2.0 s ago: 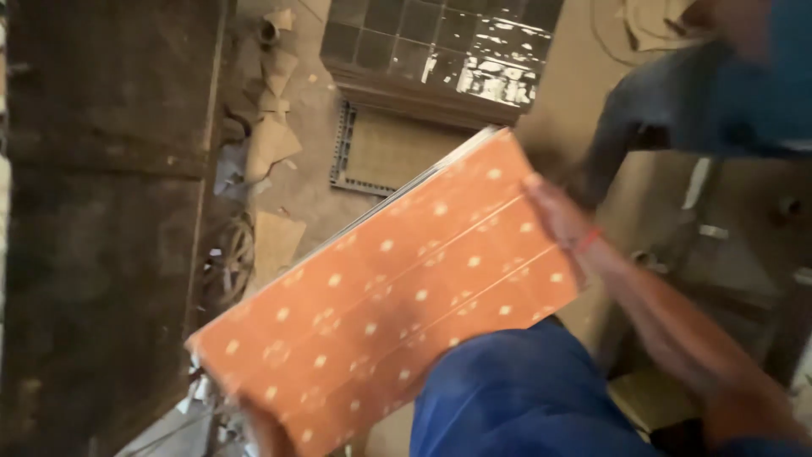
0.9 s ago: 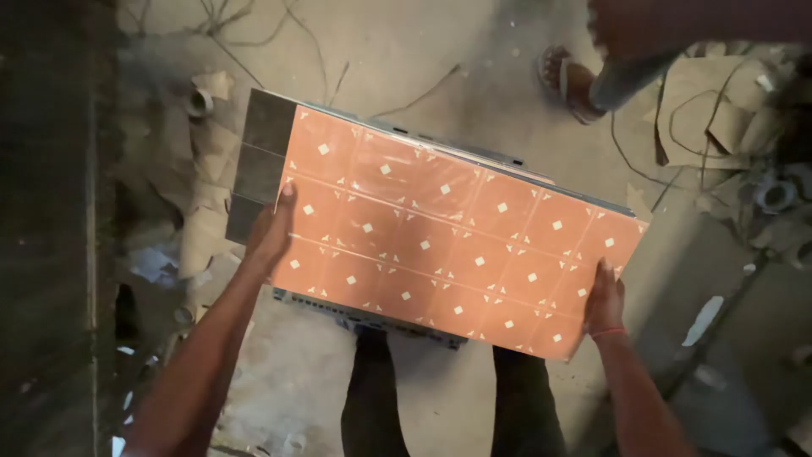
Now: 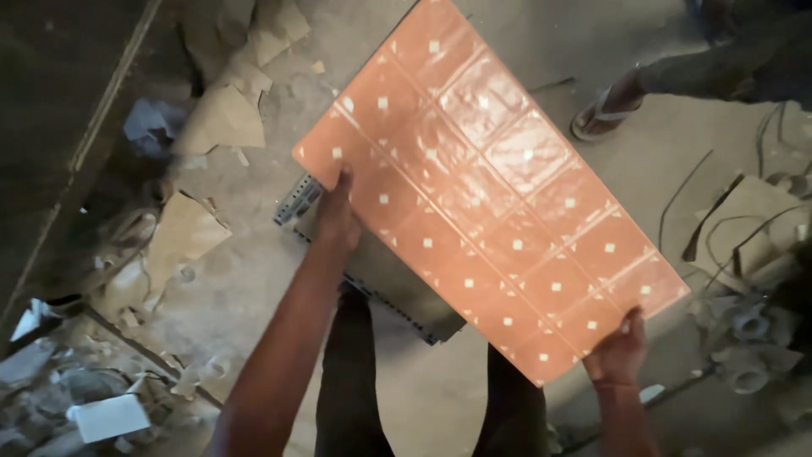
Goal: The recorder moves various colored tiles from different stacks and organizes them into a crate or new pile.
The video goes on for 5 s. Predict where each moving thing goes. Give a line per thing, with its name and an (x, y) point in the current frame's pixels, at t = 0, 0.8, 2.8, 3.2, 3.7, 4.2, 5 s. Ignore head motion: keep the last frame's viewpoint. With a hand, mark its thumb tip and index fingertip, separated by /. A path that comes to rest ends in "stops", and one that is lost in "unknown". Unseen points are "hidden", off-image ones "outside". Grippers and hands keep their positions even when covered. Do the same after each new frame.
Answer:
orange patterned tile bundle: (482, 197) (591, 97) (591, 97) (591, 97) (591, 97) (591, 97) hidden
black patterned tile bundle: hidden hidden outside outside outside (589, 266) (492, 201)
left hand: (347, 172)/(349, 164) outside unknown
right hand: (643, 317)/(629, 302) (373, 435)/(378, 395) outside outside (678, 433)/(649, 393) (669, 342)/(643, 322) (666, 323)/(632, 296)

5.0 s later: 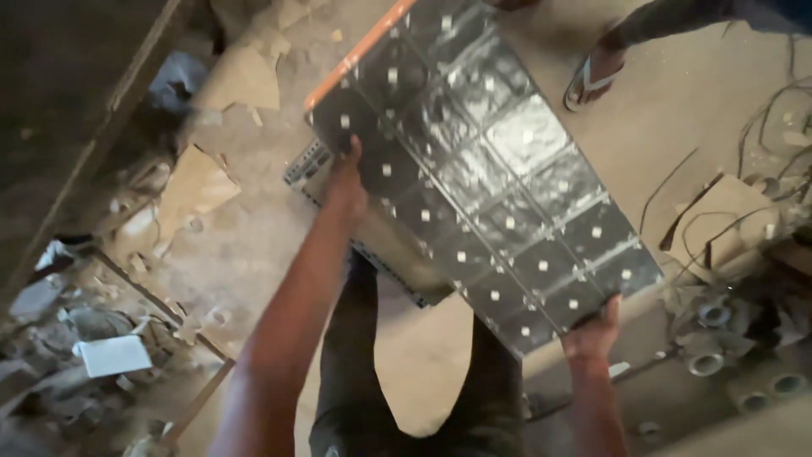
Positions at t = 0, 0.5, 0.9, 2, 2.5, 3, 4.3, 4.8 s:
black patterned tile bundle: (482, 178) (459, 263) stops
green patterned tile bundle: hidden hidden outside outside outside outside (493, 242) (469, 205)
left hand: (353, 141)/(355, 141) (297, 337)/(309, 317) outside outside unknown
right hand: (621, 295)/(598, 273) (552, 349)/(552, 332) (398, 369)/(408, 352) outside outside outside (610, 351)/(596, 327) (613, 331)/(591, 308)

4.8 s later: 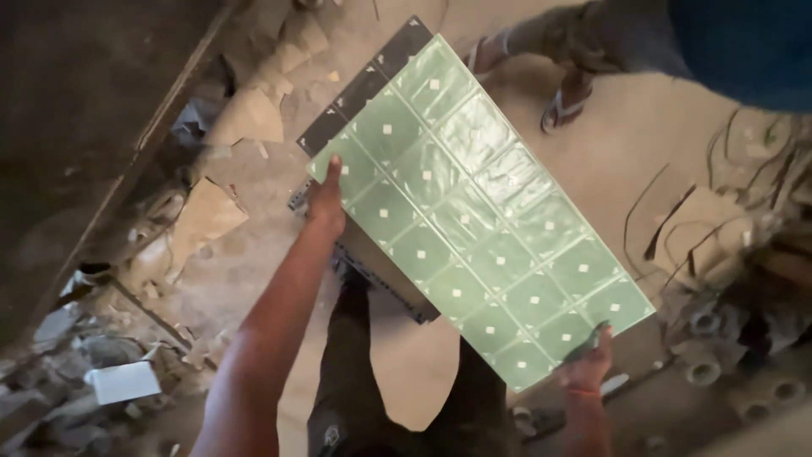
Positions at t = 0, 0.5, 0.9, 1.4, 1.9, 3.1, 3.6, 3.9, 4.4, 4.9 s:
orange patterned tile bundle: hidden hidden hidden outside outside outside outside (351, 359) (400, 260) (387, 244)
left hand: (336, 156)/(331, 159) (345, 230)/(360, 248) outside/(274, 446) outside outside outside (131, 413)/(151, 391) (260, 283)/(251, 291) (346, 208)/(332, 206) (335, 188)/(315, 183)
right hand: (610, 328)/(590, 309) (588, 339)/(581, 324) (457, 370)/(471, 345) (349, 421)/(361, 396) outside outside outside (484, 416)/(478, 396) (497, 319)/(495, 306) (482, 305)/(477, 291)

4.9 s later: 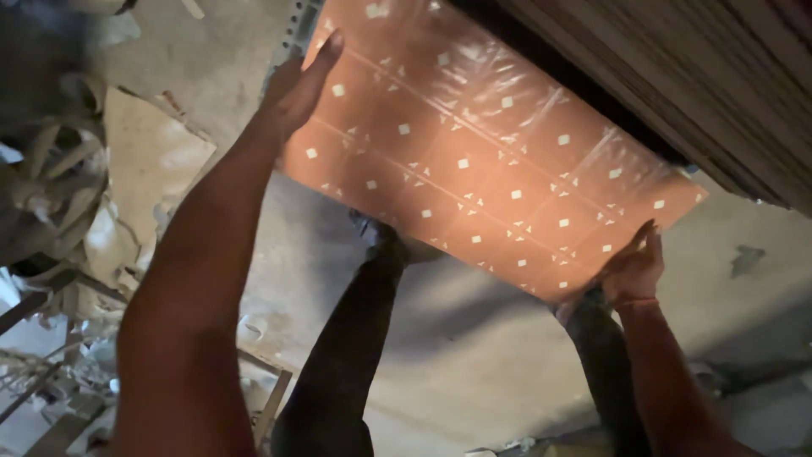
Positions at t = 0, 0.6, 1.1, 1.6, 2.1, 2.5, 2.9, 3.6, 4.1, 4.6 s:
orange patterned tile bundle: (476, 146) (463, 147) (469, 152) (459, 157) (423, 91) stops
left hand: (338, 42)/(299, 52) (335, 42)/(305, 31) (268, 159)/(293, 140) (304, 177)/(335, 161) outside outside outside unknown
right hand: (662, 230)/(638, 206) (655, 224)/(623, 233) (663, 232)/(635, 204) (666, 242)/(633, 220) (595, 393)/(570, 353) outside outside outside outside outside/(717, 411)

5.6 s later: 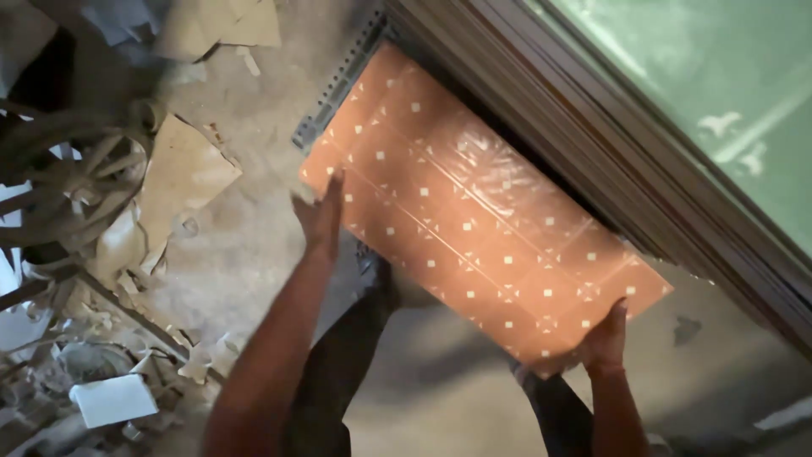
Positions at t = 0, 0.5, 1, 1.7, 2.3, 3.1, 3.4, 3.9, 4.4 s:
orange patterned tile bundle: (476, 213) (448, 188) (427, 209) stops
green patterned tile bundle: hidden hidden outside outside outside outside outside (490, 290) (495, 263)
left hand: (346, 167)/(304, 175) (331, 185)/(348, 179) outside outside outside outside outside (360, 166)/(324, 171) (383, 147)/(343, 147)
right hand: (627, 297)/(601, 271) (607, 280)/(582, 265) (482, 394)/(478, 361) outside outside outside outside (674, 393)/(636, 355) (650, 343)/(618, 314)

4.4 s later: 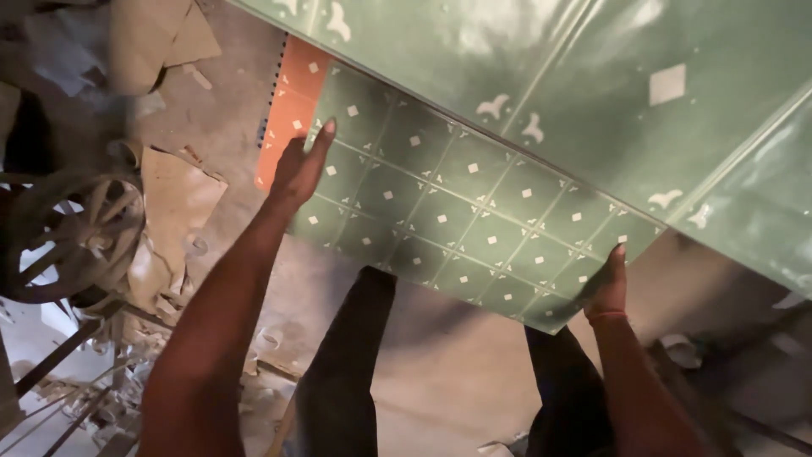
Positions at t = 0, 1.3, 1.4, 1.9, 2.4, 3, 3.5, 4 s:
green patterned tile bundle: (463, 209) (399, 189) (395, 177) (396, 165) (389, 211) stops
left hand: (337, 130)/(308, 137) (406, 274)/(448, 258) (420, 275)/(457, 259) (439, 270)/(474, 255) outside/(336, 424) outside outside outside
right hand: (623, 250)/(596, 230) (594, 207)/(636, 189) (591, 210)/(627, 187) (577, 215)/(612, 185) (518, 382)/(515, 357) outside outside outside

